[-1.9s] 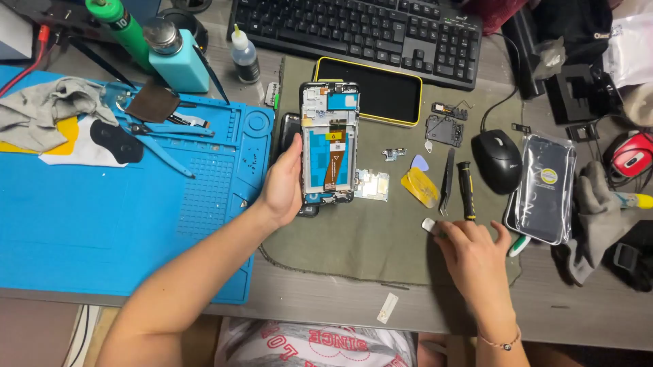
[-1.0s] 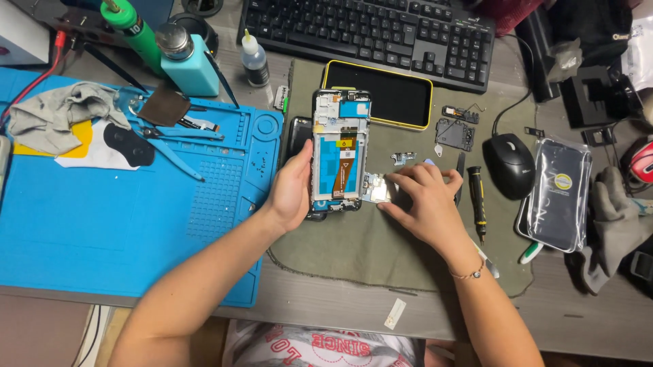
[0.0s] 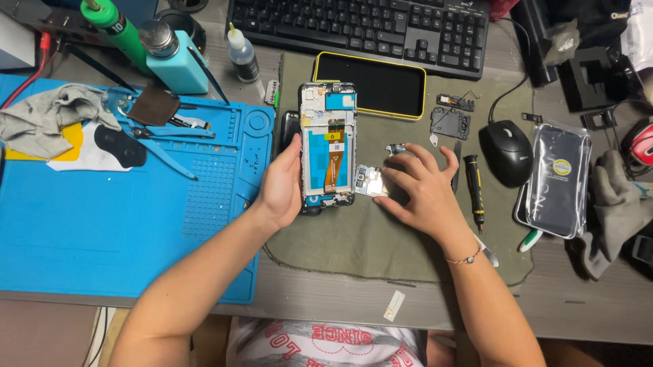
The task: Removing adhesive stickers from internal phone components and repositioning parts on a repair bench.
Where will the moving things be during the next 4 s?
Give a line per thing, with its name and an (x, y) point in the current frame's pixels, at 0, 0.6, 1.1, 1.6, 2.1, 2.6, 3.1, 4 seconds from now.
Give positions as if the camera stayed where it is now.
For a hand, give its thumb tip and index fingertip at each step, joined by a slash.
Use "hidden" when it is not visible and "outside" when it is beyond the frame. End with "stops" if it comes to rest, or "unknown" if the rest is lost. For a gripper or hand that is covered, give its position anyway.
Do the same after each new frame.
open phone chassis with orange flex cable: (328, 145) (332, 152) (345, 171) (364, 193) (371, 193) (365, 193) stops
phone motherboard with silver shields: (373, 181) (377, 181) (392, 165) (416, 152) (416, 152) (411, 154) (389, 154) (366, 156)
left hand: (301, 134)/(316, 126) (301, 138)/(326, 134) (329, 152)/(343, 152) (380, 185)/(349, 173) (384, 245)/(344, 169) (350, 248)/(347, 176) (349, 247)/(346, 189) (348, 246)/(345, 191)
right hand: (376, 198)/(383, 173) (381, 196)/(392, 172) (394, 184)/(408, 160) (415, 167)/(436, 151) (416, 165)/(437, 151) (411, 170)/(431, 152) (394, 170)/(410, 145) (373, 173)/(383, 144)

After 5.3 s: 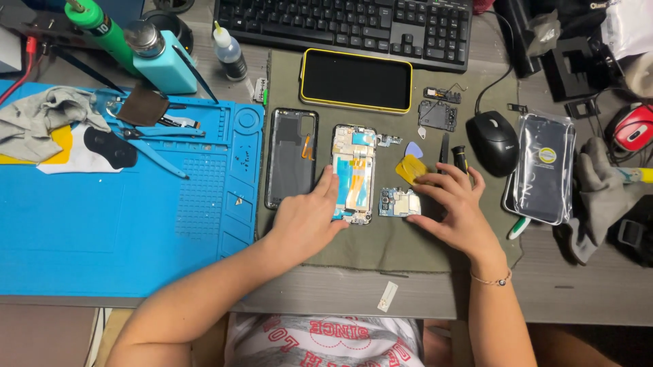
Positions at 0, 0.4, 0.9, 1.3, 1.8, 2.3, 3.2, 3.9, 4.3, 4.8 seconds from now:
black tweezers: (444, 155) (444, 155) (444, 155) (444, 155) (444, 155) (444, 155) (459, 158) (446, 162) (438, 166) (429, 170)
left hand: (344, 228)/(335, 178) (344, 228)/(335, 178) (358, 237)/(340, 179) (350, 222)/(346, 190) (360, 225)/(359, 222) (357, 237)/(356, 239) (364, 240)/(362, 238) (363, 290)/(383, 257) stops
right hand: (406, 219)/(414, 191) (403, 222)/(410, 192) (403, 217)/(412, 188) (416, 195)/(419, 182) (471, 173)/(477, 170) (453, 177)/(444, 173) (459, 147)/(460, 139) (440, 161)/(441, 154) (433, 165)/(432, 158) (423, 169)/(423, 162)

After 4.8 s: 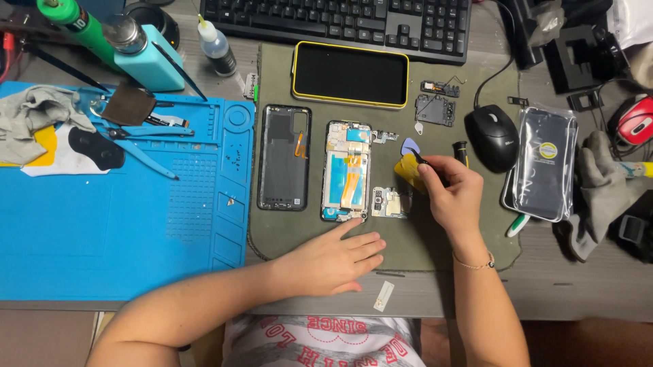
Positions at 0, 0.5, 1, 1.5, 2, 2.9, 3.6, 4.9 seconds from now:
black tweezers: (428, 168) (422, 167) (415, 168) (386, 143) (384, 144) (393, 155) (390, 152) (385, 150)
right hand: (423, 166)/(422, 159) (419, 167)/(418, 160) (410, 167)/(410, 156) (379, 144)/(377, 135) (381, 149)/(375, 140) (398, 160)/(396, 153) (393, 159)/(392, 153) (391, 159)/(390, 151)

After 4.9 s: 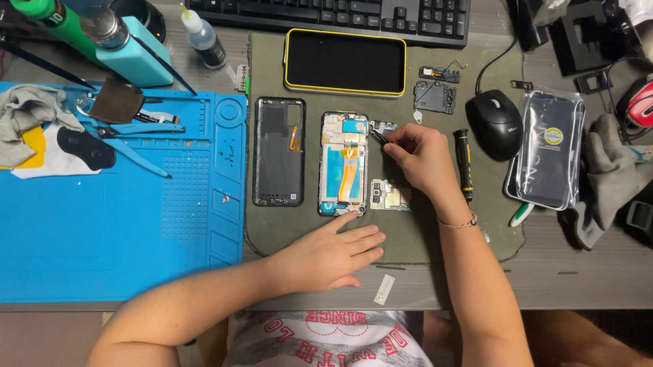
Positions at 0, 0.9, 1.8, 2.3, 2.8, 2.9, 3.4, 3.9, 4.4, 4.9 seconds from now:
left hand: (360, 286)/(382, 252) (359, 285)/(381, 251) (359, 284)/(382, 251) (359, 286)/(382, 252) (360, 286)/(383, 251) (360, 286)/(383, 251) (371, 273)/(381, 240) (367, 275)/(376, 246) stops
right hand: (390, 150)/(389, 141) (397, 143)/(390, 135) (394, 137)/(387, 130) (398, 138)/(386, 131) (395, 137)/(387, 132) (393, 137)/(387, 132) (389, 140)/(385, 126) (395, 138)/(387, 130) stops

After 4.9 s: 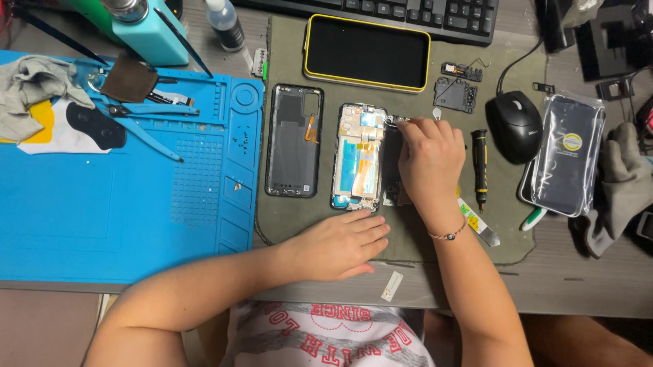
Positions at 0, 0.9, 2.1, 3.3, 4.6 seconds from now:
left hand: (375, 271)/(386, 242) (375, 272)/(386, 242) (375, 271)/(386, 241) (381, 246)/(390, 204) (341, 188)/(346, 103)

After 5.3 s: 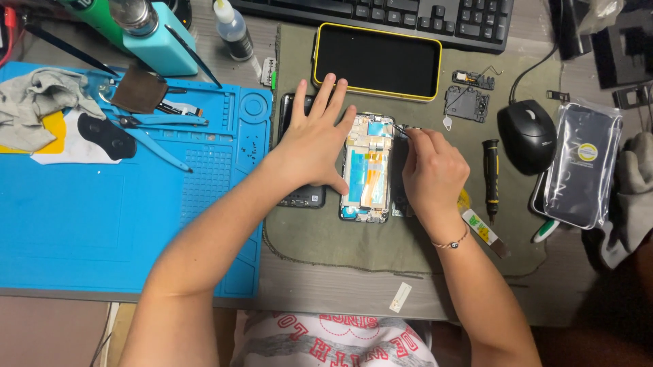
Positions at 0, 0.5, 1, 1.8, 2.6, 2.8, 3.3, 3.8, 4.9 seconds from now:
open phone chassis with orange flex cable: (366, 168) (366, 168) (366, 168) (366, 168) (376, 178) stops
black tweezers: (404, 133) (407, 136) (404, 132) (401, 132) (394, 144) (389, 145) (441, 130) (456, 130) (461, 147)
left hand: (347, 197)/(352, 112) (347, 197)/(351, 111) (347, 197)/(352, 111) (347, 197)/(351, 111) (369, 216)/(342, 140) stops
right hand: (416, 140)/(409, 135) (419, 144)/(412, 137) (419, 142)/(410, 134) (418, 144)/(405, 135) (396, 154)/(396, 143) (390, 153)/(388, 146) (440, 146)/(447, 124) (453, 145)/(468, 122) (389, 156)/(375, 133)

